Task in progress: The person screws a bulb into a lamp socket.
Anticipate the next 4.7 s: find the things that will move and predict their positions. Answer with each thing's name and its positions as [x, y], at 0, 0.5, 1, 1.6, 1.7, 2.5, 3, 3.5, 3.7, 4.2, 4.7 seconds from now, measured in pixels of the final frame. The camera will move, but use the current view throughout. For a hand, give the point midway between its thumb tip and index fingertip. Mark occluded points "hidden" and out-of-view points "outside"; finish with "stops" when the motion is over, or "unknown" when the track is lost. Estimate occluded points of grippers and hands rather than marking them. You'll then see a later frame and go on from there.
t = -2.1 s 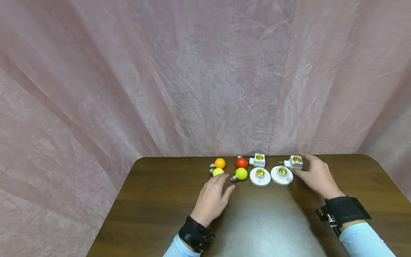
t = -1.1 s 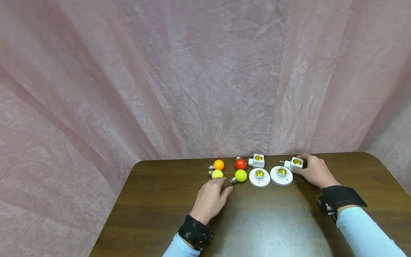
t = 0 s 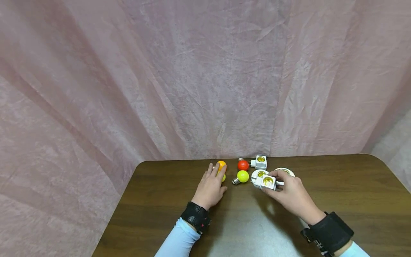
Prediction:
white square plug-in socket: [268, 183] [265, 185] [263, 186] [258, 187] [258, 188] stops
pale yellow bulb: [223, 178] [222, 180] [220, 183] [231, 172] [232, 172] [248, 180] [249, 180] stops
left hand: [224, 176] [222, 180] [218, 183] [233, 172] [234, 171] [249, 177] [251, 179] stops
right hand: [263, 183] [260, 186] [258, 187] [253, 188] [253, 187] [249, 187] stops

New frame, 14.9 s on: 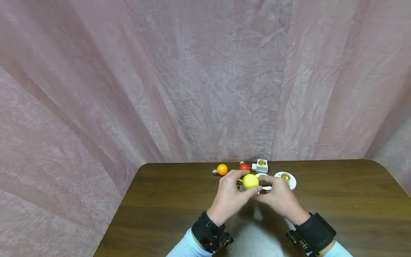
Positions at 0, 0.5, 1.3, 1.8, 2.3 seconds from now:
left hand: [254, 180] [254, 182] [256, 184] [248, 179] [250, 190]

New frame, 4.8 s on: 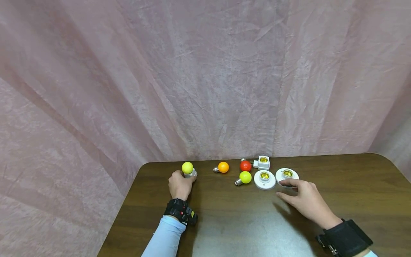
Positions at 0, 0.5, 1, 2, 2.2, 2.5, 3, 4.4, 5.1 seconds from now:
white round lamp socket: [287, 176] [287, 176] [287, 176] [287, 176] [286, 177] [285, 177] [286, 177] [272, 184] [269, 188]
left hand: [189, 175] [188, 173] [200, 163] [238, 177] [240, 180] [241, 183] [240, 180] [249, 181] [241, 179]
right hand: [276, 188] [275, 185] [277, 177] [284, 175] [283, 176] [282, 176] [282, 177] [267, 184] [265, 187]

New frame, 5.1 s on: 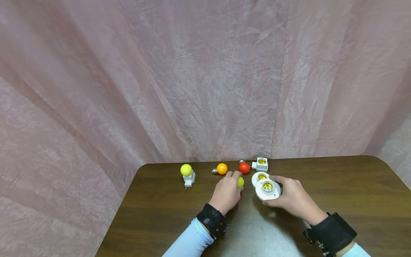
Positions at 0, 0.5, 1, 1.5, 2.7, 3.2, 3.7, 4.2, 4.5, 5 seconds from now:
yellow-green bulb: [240, 182] [235, 174] [241, 173] [251, 177] [255, 180] stops
left hand: [240, 180] [238, 170] [243, 172] [253, 177] [257, 178] stops
right hand: [263, 189] [259, 187] [257, 187] [255, 187] stops

